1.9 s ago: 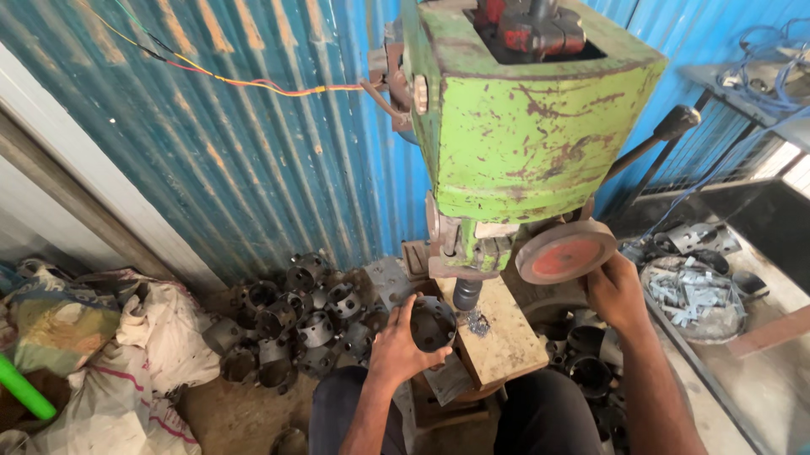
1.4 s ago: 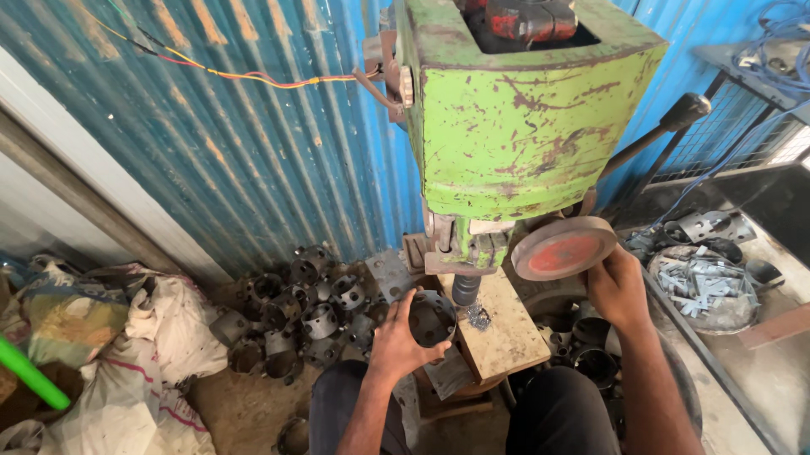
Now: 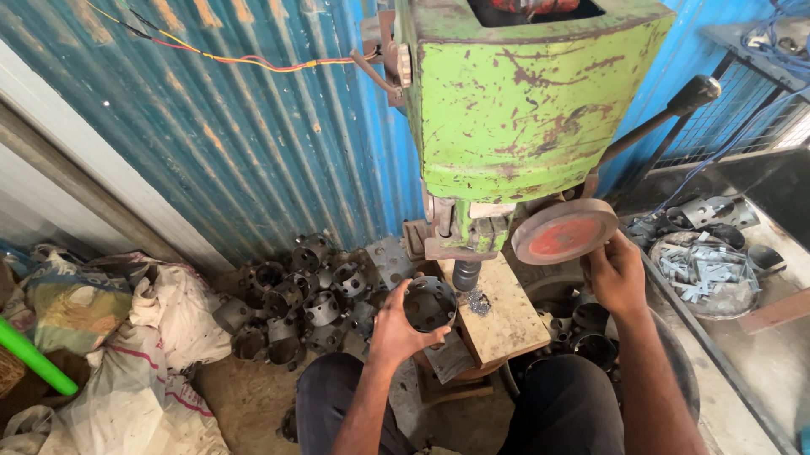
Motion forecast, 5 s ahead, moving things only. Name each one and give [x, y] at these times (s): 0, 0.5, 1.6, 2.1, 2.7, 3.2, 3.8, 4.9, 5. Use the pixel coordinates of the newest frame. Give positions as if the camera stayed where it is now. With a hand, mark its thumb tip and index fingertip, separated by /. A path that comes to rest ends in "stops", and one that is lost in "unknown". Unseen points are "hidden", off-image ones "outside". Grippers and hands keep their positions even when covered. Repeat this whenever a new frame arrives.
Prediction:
drill press feed lever with black knobs: [645, 129] [637, 108] [644, 131] [643, 135] [632, 207] [630, 156] [645, 83] [644, 108] [646, 100]
right hand: [591, 235]/[580, 237] [603, 239]/[588, 244] [592, 232]/[576, 239] [589, 229]/[575, 234] [668, 190]/[666, 201] [666, 84]/[674, 99] [616, 236]/[612, 217] [598, 231]/[585, 228] [604, 231]/[588, 225]

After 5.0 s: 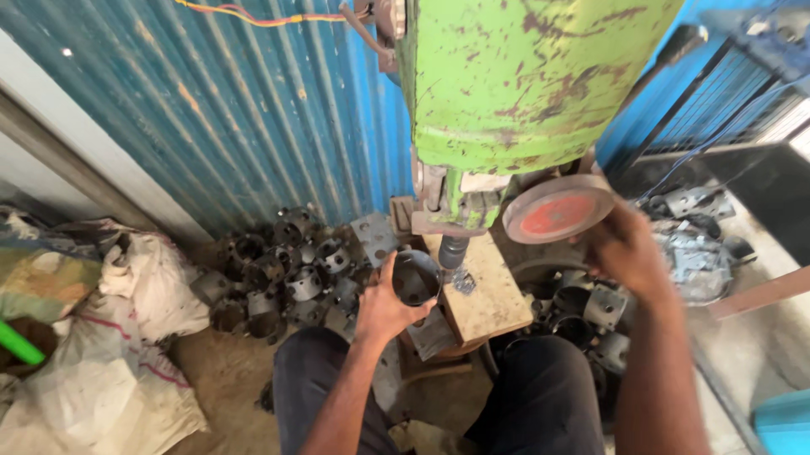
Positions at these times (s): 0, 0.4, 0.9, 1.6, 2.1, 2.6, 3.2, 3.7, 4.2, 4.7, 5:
drill press feed lever with black knobs: [645, 82] [650, 90] [655, 97] [649, 104] [632, 115] [628, 118] [631, 120] [633, 119] [635, 119] [636, 126] [615, 192]
right hand: [590, 217]/[575, 210] [593, 218]/[578, 222] [591, 216]/[574, 221] [595, 206]/[574, 221] [587, 208]/[567, 221] [585, 210]/[564, 221] [585, 210]/[566, 208] [584, 208]/[565, 215] [580, 209]/[562, 222] [576, 209]/[561, 218] [656, 179]/[641, 186]

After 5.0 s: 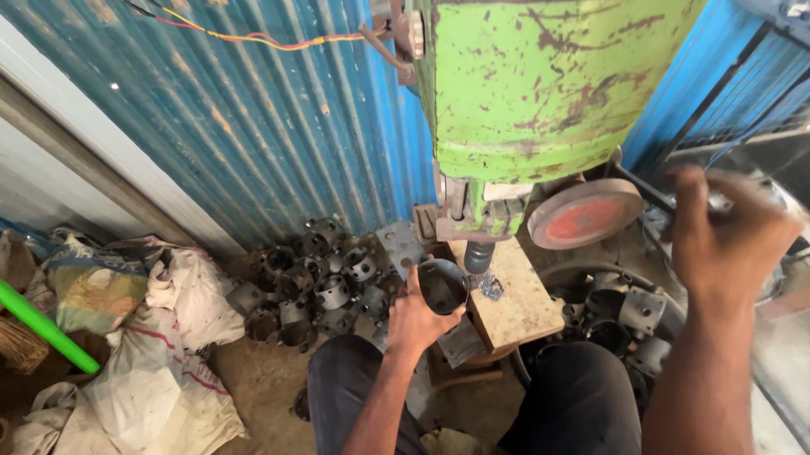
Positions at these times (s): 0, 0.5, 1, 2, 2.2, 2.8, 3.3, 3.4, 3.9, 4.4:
drill press feed lever with black knobs: [648, 190] [649, 182] [635, 183] [684, 81] [684, 89] [683, 96] [674, 103] stops
left hand: [461, 311]/[408, 260] [445, 341]/[435, 257] [456, 309]/[415, 255] stops
right hand: [692, 174]/[676, 182] [690, 144]/[682, 156] [656, 197]/[660, 188] [626, 221]/[627, 215] [627, 218]/[632, 184] [619, 219]/[605, 222] [614, 219]/[602, 223] stops

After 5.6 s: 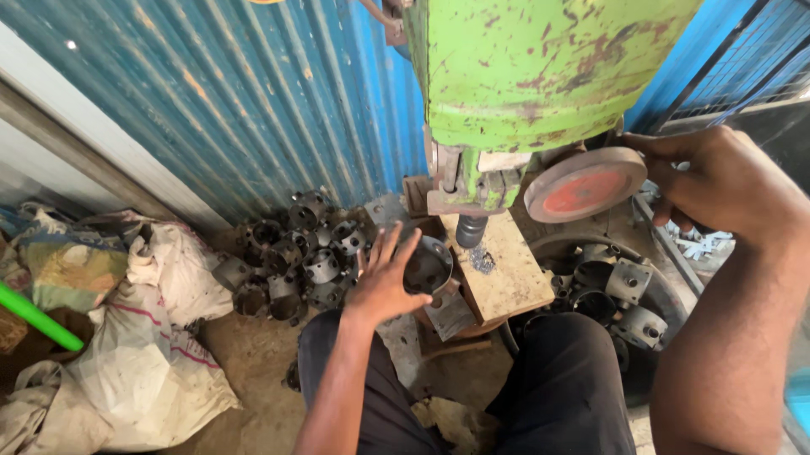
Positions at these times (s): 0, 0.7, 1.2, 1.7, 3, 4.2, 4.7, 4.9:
drill press feed lever with black knobs: [629, 139] [629, 141] [633, 141] [629, 135] [688, 58] [690, 49] [689, 58] [690, 62]
left hand: [434, 306]/[417, 229] [451, 287]/[403, 235] stops
right hand: [652, 164]/[626, 142] [645, 173]/[625, 146] [642, 174]/[618, 154] [635, 184]/[615, 179] [613, 186]/[604, 190] [618, 186]/[607, 184] [613, 186]/[602, 191] [612, 184]/[602, 191]

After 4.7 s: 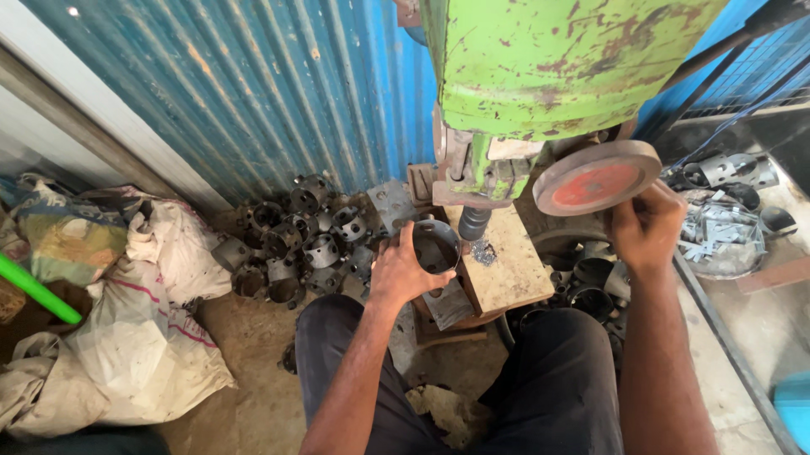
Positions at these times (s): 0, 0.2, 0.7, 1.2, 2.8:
dark metal cylindrical collar: [433, 248] [433, 248] [434, 247] [432, 246] [287, 209]
drill press feed lever with black knobs: [706, 57] [707, 60] [702, 62] [694, 67] [695, 152]
left hand: [449, 279]/[407, 221] [447, 279]/[407, 221] [447, 278]/[405, 219] [448, 277]/[406, 219] [311, 206]/[265, 197]
right hand: [619, 184]/[607, 190] [618, 183]/[608, 189] [616, 183]/[607, 186] [616, 183]/[605, 186] [755, 115]/[761, 107]

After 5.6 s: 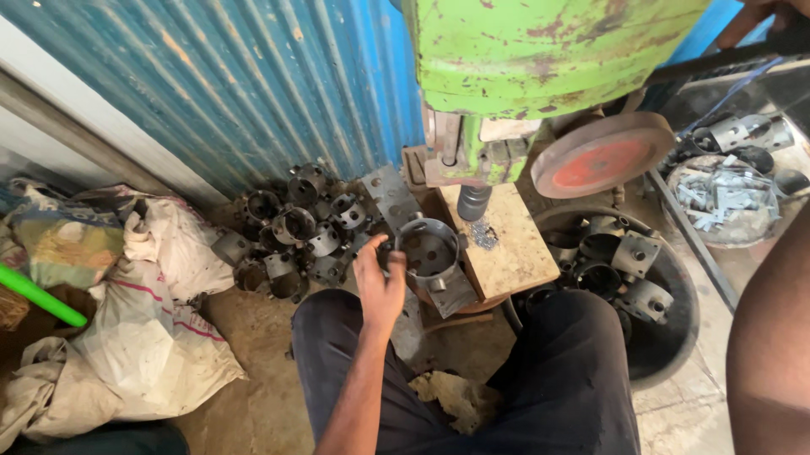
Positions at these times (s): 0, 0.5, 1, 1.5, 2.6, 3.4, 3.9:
dark metal cylindrical collar: [427, 250] [434, 235] stops
drill press feed lever with black knobs: [709, 63] [661, 110] [652, 105] [648, 108] outside [715, 2] [693, 16]
left hand: [406, 248]/[382, 228] [449, 265]/[406, 206] [448, 265]/[406, 205] [447, 267]/[406, 207] [450, 265]/[407, 206] [448, 263]/[410, 204] [445, 262]/[413, 201]
right hand: outside [698, 130]/[679, 107] [661, 148]/[632, 116] [657, 152]/[631, 138] [631, 165]/[615, 175] [625, 154]/[609, 168] [614, 161]/[603, 164]

